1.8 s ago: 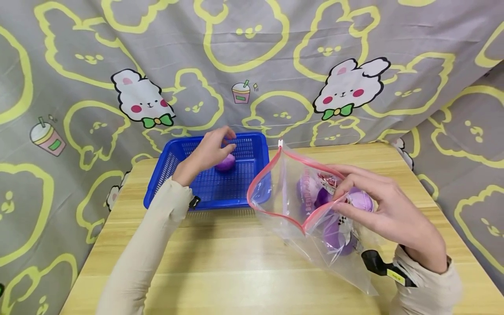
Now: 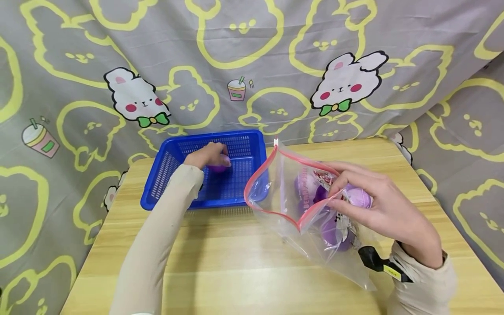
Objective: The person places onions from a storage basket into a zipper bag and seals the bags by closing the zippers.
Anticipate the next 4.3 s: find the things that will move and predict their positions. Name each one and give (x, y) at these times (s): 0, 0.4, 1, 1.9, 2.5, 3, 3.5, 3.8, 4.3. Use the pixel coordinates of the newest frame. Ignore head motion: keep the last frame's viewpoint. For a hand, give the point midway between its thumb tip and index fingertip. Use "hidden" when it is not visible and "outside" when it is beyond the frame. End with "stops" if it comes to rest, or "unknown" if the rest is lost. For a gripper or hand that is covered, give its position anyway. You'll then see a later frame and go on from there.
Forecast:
purple onion: (220, 163) (221, 155) (221, 147) (218, 159) (216, 170) (241, 186) (266, 204) (266, 206) (293, 215)
clear zipper bag with red seal: (307, 213) (307, 213) (307, 214) (305, 214) (303, 214) (304, 218) (305, 222) stops
left hand: (228, 161) (229, 152) (230, 146) (227, 154) (223, 168) (246, 189) (275, 210) (274, 211) (268, 208)
right hand: (333, 206) (334, 206) (333, 206) (333, 209) (330, 209) (322, 213) (325, 216) (324, 217) (328, 217)

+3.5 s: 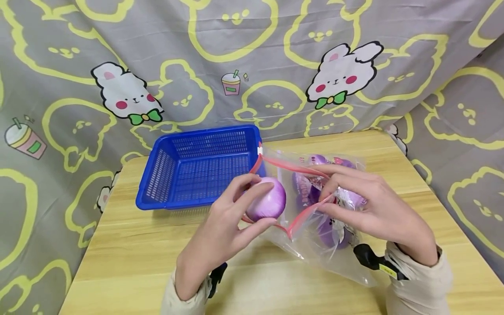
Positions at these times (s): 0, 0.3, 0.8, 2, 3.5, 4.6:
purple onion: (266, 199) (267, 202) (294, 210) (273, 234) (277, 230) (274, 234)
clear zipper bag with red seal: (306, 217) (304, 218) (307, 220) (278, 227) (277, 213) (277, 217)
left hand: (275, 205) (274, 206) (268, 203) (226, 186) (172, 179) (220, 187)
right hand: (325, 210) (324, 211) (329, 211) (316, 190) (331, 193) (340, 186)

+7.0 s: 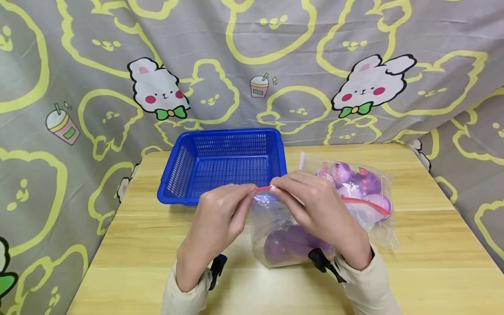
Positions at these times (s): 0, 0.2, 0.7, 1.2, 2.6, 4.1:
right hand: (272, 191) (274, 189) (278, 189) (290, 193) (326, 198) unknown

